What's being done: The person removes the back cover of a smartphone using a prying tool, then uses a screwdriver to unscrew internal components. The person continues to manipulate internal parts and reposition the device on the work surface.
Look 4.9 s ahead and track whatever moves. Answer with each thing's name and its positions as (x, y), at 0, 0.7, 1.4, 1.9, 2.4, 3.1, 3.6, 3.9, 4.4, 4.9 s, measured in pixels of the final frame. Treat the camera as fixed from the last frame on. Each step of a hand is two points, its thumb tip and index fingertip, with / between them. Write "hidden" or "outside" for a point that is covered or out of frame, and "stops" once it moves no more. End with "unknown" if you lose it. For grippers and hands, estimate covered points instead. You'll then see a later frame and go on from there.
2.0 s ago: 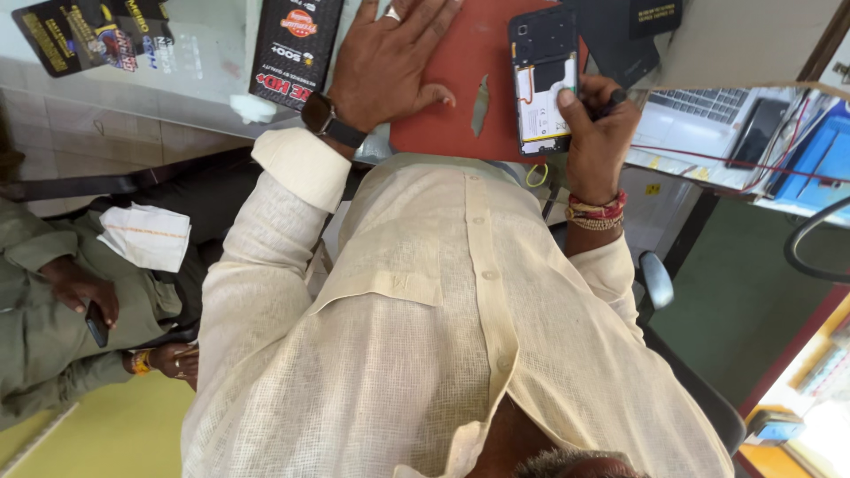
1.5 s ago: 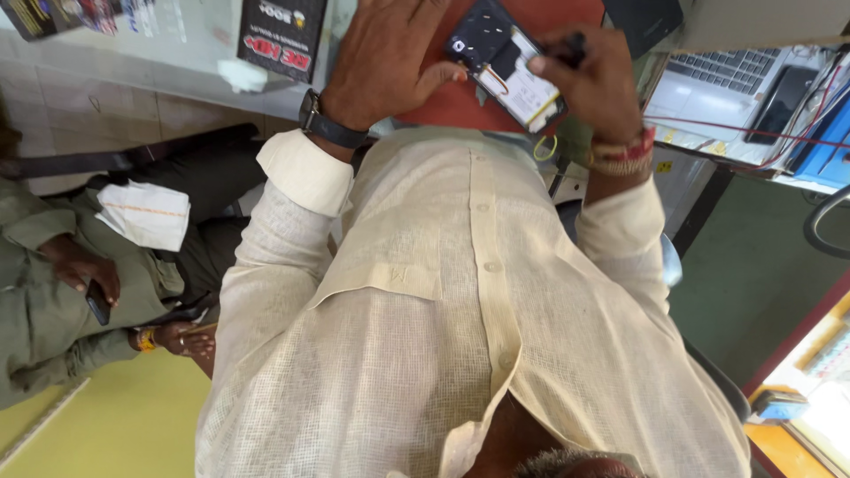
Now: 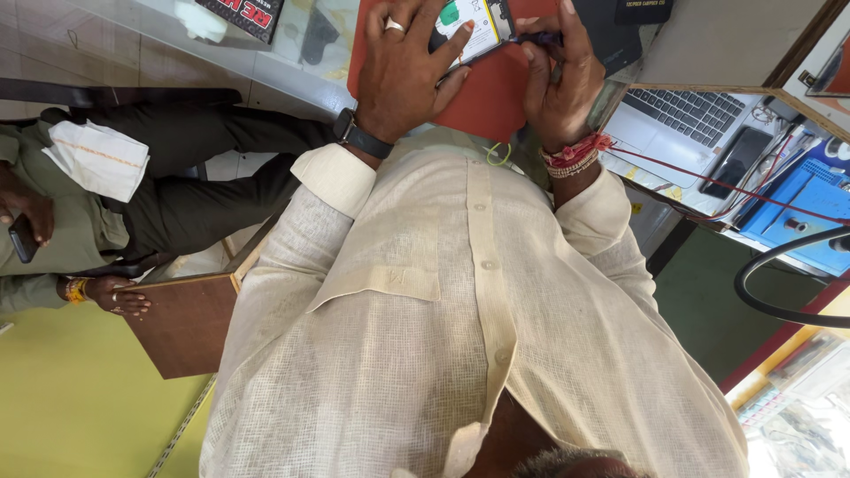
black smartphone with exposed battery: (452, 35) (450, 27) (473, 46) (481, 43) (474, 48) (472, 45) (469, 42) (465, 45) stops
small dark blue screwdriver: (538, 39) (513, 39) (544, 51) (564, 41) (551, 50) (560, 14) (543, 19) (536, 9) (526, 5) (523, 17)
left hand: (459, 69)/(463, 29) (462, 75)/(463, 33) (477, 81)/(481, 33) (473, 86)/(483, 39) (477, 89)/(482, 36) (477, 88)/(481, 32) (476, 88)/(482, 30) (475, 87)/(482, 29) (470, 87)/(474, 34) (469, 87)/(474, 34)
right hand: (531, 38)/(567, 2) (511, 52)/(509, 16) (540, 48)/(561, 15) (549, 57)/(565, 23) (544, 56)/(557, 25) (550, 18)/outside (528, 23)/outside (535, 15)/outside (526, 5)/outside (518, 21)/outside

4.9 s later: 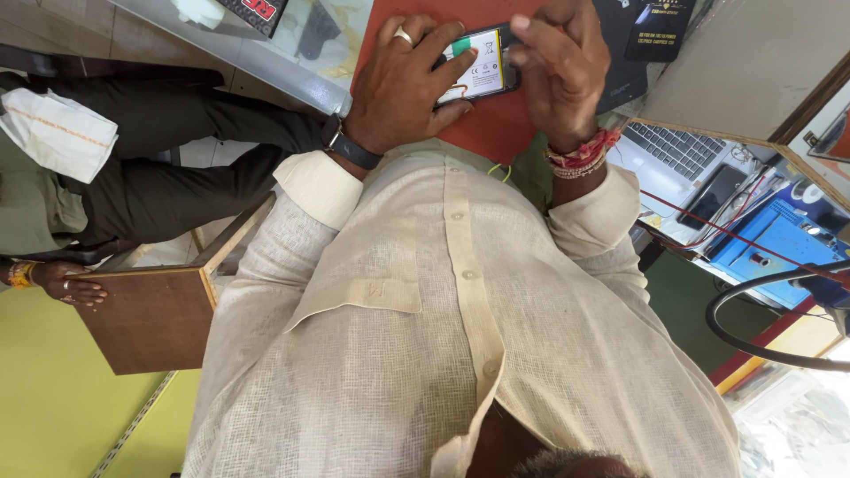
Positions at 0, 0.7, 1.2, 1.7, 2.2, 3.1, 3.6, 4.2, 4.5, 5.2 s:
small dark blue screwdriver: (517, 46) (530, 34) (543, 13) (538, 15) (518, 25) (501, 16) (508, 16) (543, 11) (547, 18) (520, 28)
left hand: (459, 106)/(466, 56) (460, 109)/(469, 56) (460, 108)/(468, 58) (462, 110)/(468, 59) (462, 112)/(470, 60) (467, 113)/(483, 45) (477, 119)/(488, 37) (480, 40)/(476, 29) (487, 22)/(486, 24) (461, 13)/(460, 1)
right hand: (511, 49)/(522, 10) (519, 45)/outside (535, 18)/outside (527, 16)/outside (518, 23)/outside (496, 23)/outside (505, 24)/outside (534, 18)/outside (538, 24)/outside (518, 36)/outside

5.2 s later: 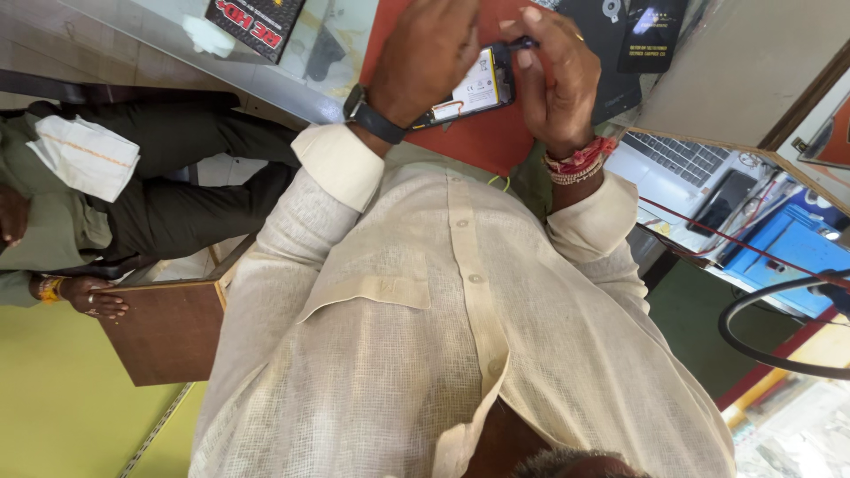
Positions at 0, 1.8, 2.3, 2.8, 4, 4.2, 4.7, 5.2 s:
small dark blue screwdriver: (523, 42) (526, 39) hidden hidden (531, 25) (540, 26) (555, 42) (540, 51)
left hand: (467, 30)/(466, 19) (444, 23)/(435, 22) (480, 95)/(490, 85) (494, 99)/(507, 90) (482, 50)/(480, 40) (493, 55)/(489, 43) (458, 19)/(459, 22) unknown

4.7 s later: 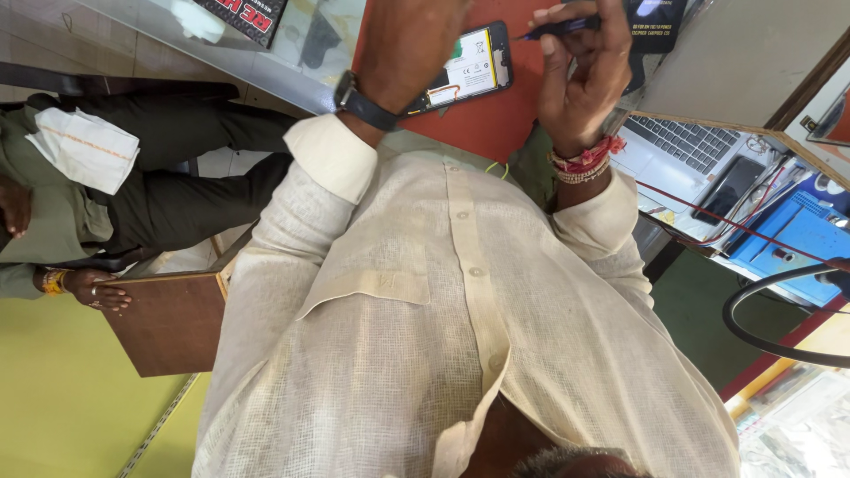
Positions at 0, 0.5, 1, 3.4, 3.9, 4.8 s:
small dark blue screwdriver: (560, 27) (545, 36) (524, 39) (548, 73) (530, 72) (520, 64)
right hand: (549, 31)/outside (538, 36)/outside (518, 39)/(521, 9) (538, 73)/(580, 41) (513, 71)/(554, 47) (525, 61)/(531, 28)

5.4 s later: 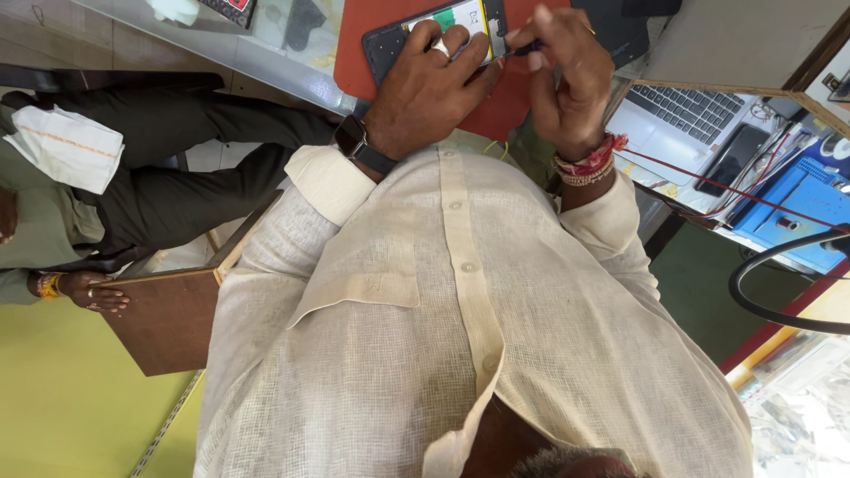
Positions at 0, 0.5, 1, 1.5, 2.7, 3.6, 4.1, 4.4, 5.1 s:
black smartphone with exposed battery: (434, 42) (433, 45) (430, 47) (432, 50) (437, 56) (435, 58) (445, 50) (441, 56) (457, 50)
small dark blue screwdriver: (525, 49) (524, 53) (554, 39) (569, 39) (533, 36) (523, 29) (528, 26) (521, 43) (531, 31)
left hand: (474, 82)/(486, 62) (483, 87)/(479, 62) (487, 69)/(490, 53) (503, 60)/(506, 54) unknown
right hand: (527, 50)/(534, 17) (509, 54)/(529, 16) (540, 45)/outside (557, 45)/(617, 5) (524, 37)/outside (525, 26)/outside (527, 37)/outside (501, 38)/(521, 6) (532, 32)/(535, 4)

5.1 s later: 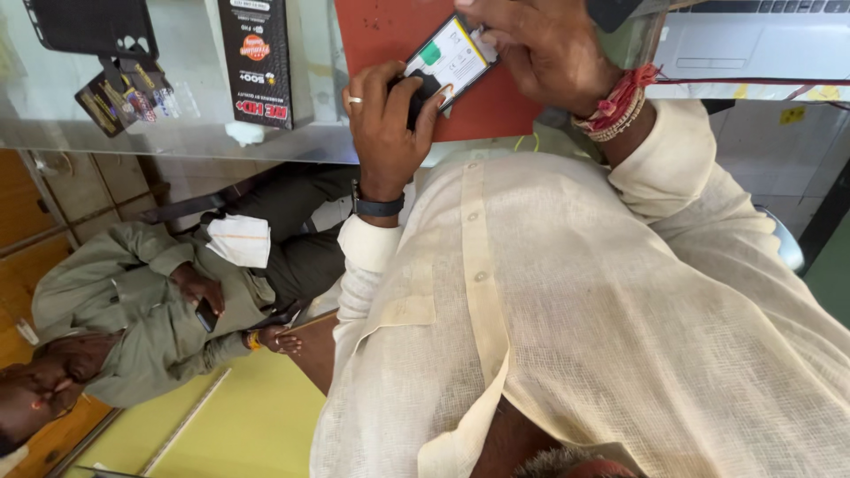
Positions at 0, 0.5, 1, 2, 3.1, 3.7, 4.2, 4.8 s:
black smartphone with exposed battery: (445, 66) (430, 70) (407, 92) (434, 76) (434, 76) (434, 76) (430, 71) (440, 68)
small dark blue screwdriver: (486, 29) (502, 16) (533, 8) (569, 29) outside outside outside outside
left hand: (436, 92)/(413, 79) (466, 66)/(460, 41) (461, 53)/(460, 48) (367, 38)/(366, 27) (369, 40)/(369, 32) (360, 36)/(353, 21) (416, 109)/(373, 58) (412, 102)/(384, 51)
right hand: (494, 26)/(472, 9) (505, 24)/(506, 5) (535, 15)/outside (565, 42)/(571, 6) outside outside outside (463, 63)/(449, 21)

